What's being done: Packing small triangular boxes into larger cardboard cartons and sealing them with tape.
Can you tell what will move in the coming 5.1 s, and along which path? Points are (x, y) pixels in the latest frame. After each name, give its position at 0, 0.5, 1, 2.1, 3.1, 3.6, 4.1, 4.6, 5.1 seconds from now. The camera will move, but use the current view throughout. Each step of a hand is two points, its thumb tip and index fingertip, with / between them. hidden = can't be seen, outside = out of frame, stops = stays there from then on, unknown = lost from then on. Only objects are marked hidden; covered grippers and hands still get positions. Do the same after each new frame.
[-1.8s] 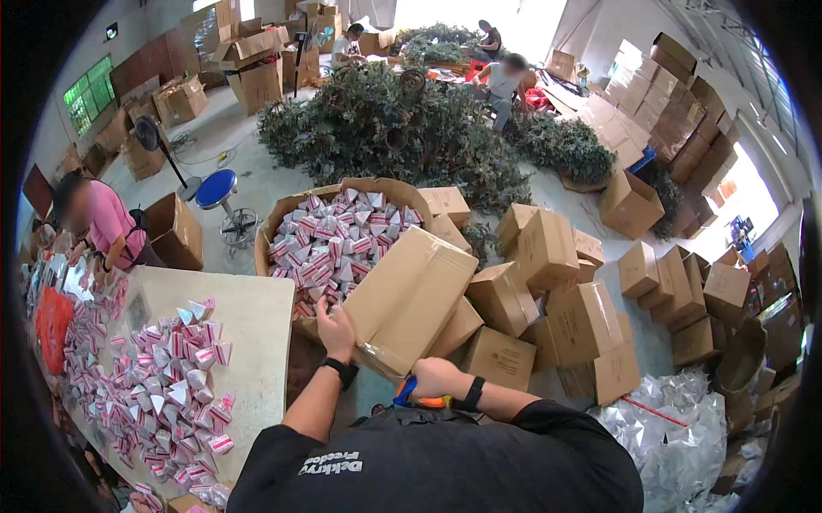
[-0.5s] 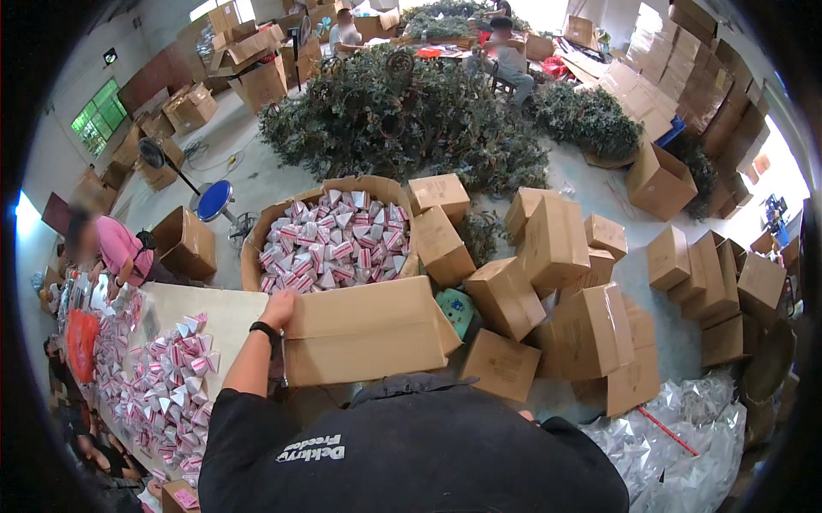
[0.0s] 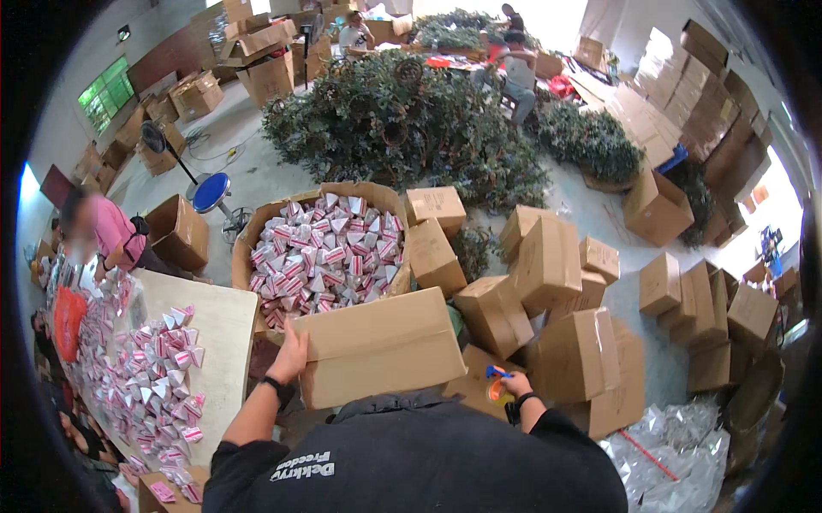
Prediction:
taped cardboard carton: (379, 348) (372, 336) (360, 321) (361, 335) (361, 335) (390, 339) (398, 338) (367, 359) (412, 376)
blue and orange tape dispenser: (498, 385) hidden hidden (337, 398) (232, 357) (223, 342) (223, 342) (218, 347) (218, 347)
left hand: (304, 337)/(285, 319) (301, 369)/(301, 361) (289, 317)/(290, 328) (287, 389)/(284, 377) (260, 365)/(270, 364) (236, 348)/(242, 350) (240, 340)/(249, 341) (316, 315)/(315, 312) (372, 317)/(357, 303)
right hand: (497, 381)/(502, 379) (483, 418)/(488, 421) (495, 430)/(499, 433) (372, 404)/(366, 387) (275, 363)/(287, 343) (426, 346)/(478, 347) (434, 350)/(486, 347) (398, 418)/(445, 401) (451, 479)/(462, 462)

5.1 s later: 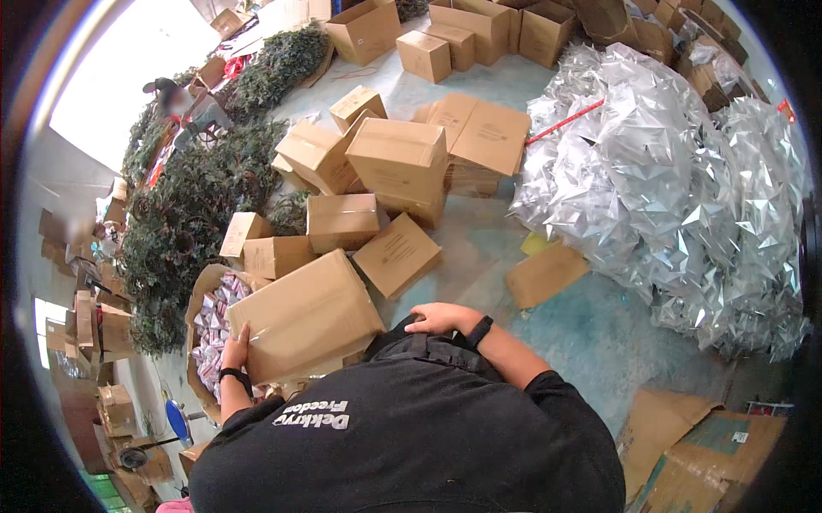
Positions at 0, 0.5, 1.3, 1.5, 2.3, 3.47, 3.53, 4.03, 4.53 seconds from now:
taped cardboard carton: (306, 318) (347, 239) (426, 84) (419, 89) (379, 106) (367, 108) stops
open cardboard carton: (453, 46) (453, 46) (453, 46) (453, 46) (453, 46) (453, 46) (453, 46) (437, 43) (459, 42)
left hand: (248, 326)/(245, 333) (292, 237)/(284, 246) (397, 79)/(373, 69) (380, 88)/(360, 90) (361, 134)/(335, 144) (511, 100)/(503, 104) (485, 101)/(478, 104) (467, 93)/(466, 93) (443, 12)/(433, 14)
right hand: (408, 330)/(410, 311) (417, 250)/(416, 254) (486, 128)/(479, 133) (473, 99)/(467, 106) (392, 67)/(378, 74) (489, 49)/(493, 50) (485, 55)/(489, 57) (453, 56)/(471, 60) (478, 61)/(482, 63)

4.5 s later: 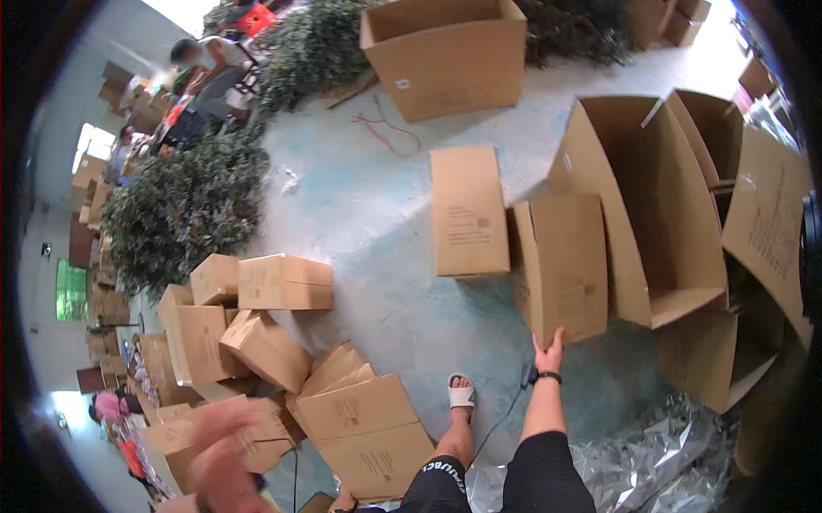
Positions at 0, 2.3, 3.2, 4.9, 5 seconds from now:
open cardboard carton: (561, 267) (87, 390) (149, 464) (138, 422) (138, 422)
left hand: (352, 442)/(341, 403) outside (170, 489)/(168, 486) (165, 480)/(165, 475) (162, 482)/(162, 476)
right hand: (545, 334)/(560, 326) (132, 422)/(124, 412) (156, 440)/(168, 440) (150, 470)/(155, 472) (147, 474)/(151, 475)

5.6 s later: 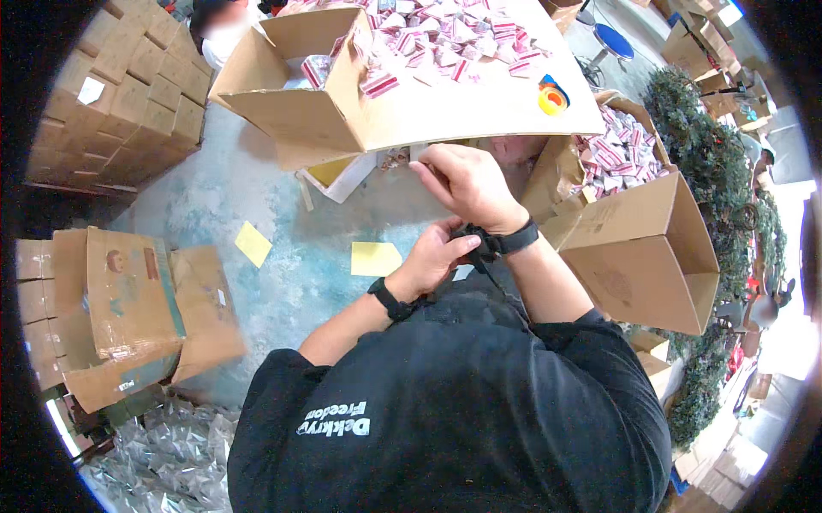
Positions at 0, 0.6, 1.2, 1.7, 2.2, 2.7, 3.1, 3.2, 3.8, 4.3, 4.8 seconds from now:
open cardboard carton: (636, 254) (636, 254) (636, 254) (636, 254) (636, 254) (636, 254) (636, 254) (636, 254) (636, 254) (636, 254) (654, 254)
bunch of pink triangular boxes with tags: (349, 54) (349, 54) (343, 71) (415, 45) (437, 88) (667, 76) (744, 304) (740, 311) (681, 311) (598, 275) (598, 275)
left hand: (476, 232)/(485, 220) (366, 69)/(364, 70) (322, 45)/(313, 50) (380, 8)/(378, 1) (427, 36)/(431, 25) (375, 51)/(362, 30) (372, 61)/(368, 49) (372, 62)/(369, 50) (355, 54)/(344, 49) (342, 45)/(333, 47) (355, 45)/(345, 47)
right hand: (419, 168)/(429, 165) (494, 108)/(499, 109) (512, 125)/(517, 125) (483, 39)/(484, 23) (456, 32)/(456, 19) (694, 65)/(701, 65) (795, 277)/(799, 295) (790, 291)/(793, 310) (732, 294)/(732, 305) (679, 312)/(677, 309) (653, 231)/(648, 251)

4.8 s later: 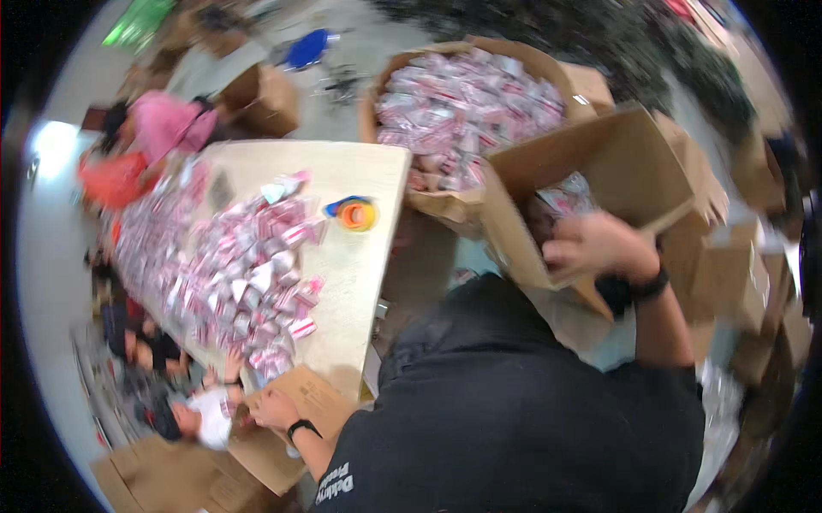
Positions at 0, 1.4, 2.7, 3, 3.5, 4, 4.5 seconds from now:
open cardboard carton: (584, 195) (535, 240) (571, 248) (593, 236) (605, 220) (590, 222) (592, 221)
bunch of pink triangular boxes with tags: hidden (289, 401) (201, 423) (205, 393) (547, 248) (560, 257) (556, 274)
left hand: (268, 389)/(267, 393) (252, 403)/(254, 405) (187, 458)/(178, 447) (171, 452)/(153, 433) (523, 359)/(494, 246) (570, 277)/(568, 256) (495, 274)/(500, 266)
right hand: (557, 249)/(576, 248) (550, 201)/(561, 195) (572, 295)/(581, 276) (634, 277)/(642, 254) (646, 248)/(647, 243) (644, 261)/(646, 255) (647, 255)/(647, 249)

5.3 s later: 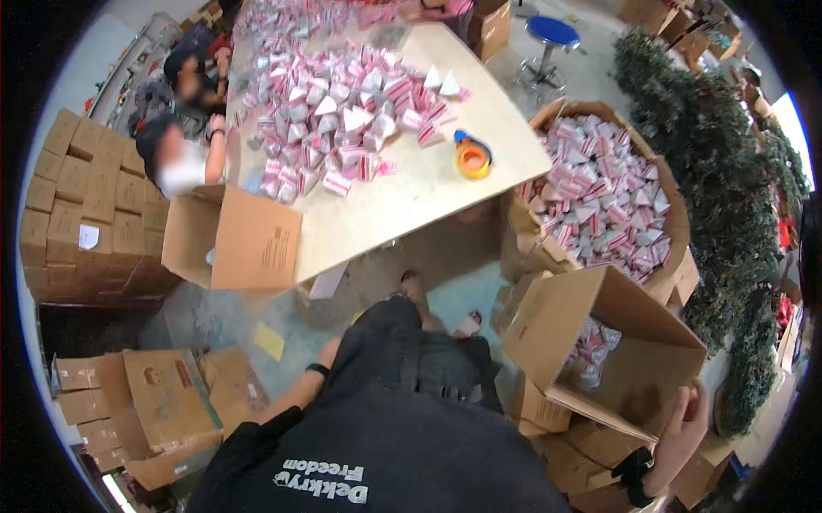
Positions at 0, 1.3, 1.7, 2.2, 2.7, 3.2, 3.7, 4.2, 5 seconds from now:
open cardboard carton: (606, 353) (626, 317) stops
pink triangular box with tag: hidden (434, 141) (434, 141) (434, 141) (444, 143) (389, 184) (345, 199) (313, 176) (317, 173)
left hand: (349, 346)/(347, 346) (320, 310)/(327, 307) (313, 334)/(321, 333) (302, 366)/(306, 367) (299, 321)/(306, 320) (314, 249)/(316, 250) (333, 192)/(332, 195) (311, 177)/(310, 184) (330, 193)/(319, 146)
right hand: (680, 390)/(687, 381) (549, 261)/(555, 266) (503, 226)/(514, 229) (443, 111)/(453, 114) (443, 143)/(452, 140) (385, 176)/(399, 172) (345, 194)/(353, 187) (336, 181)/(335, 176) (325, 156)/(328, 154)

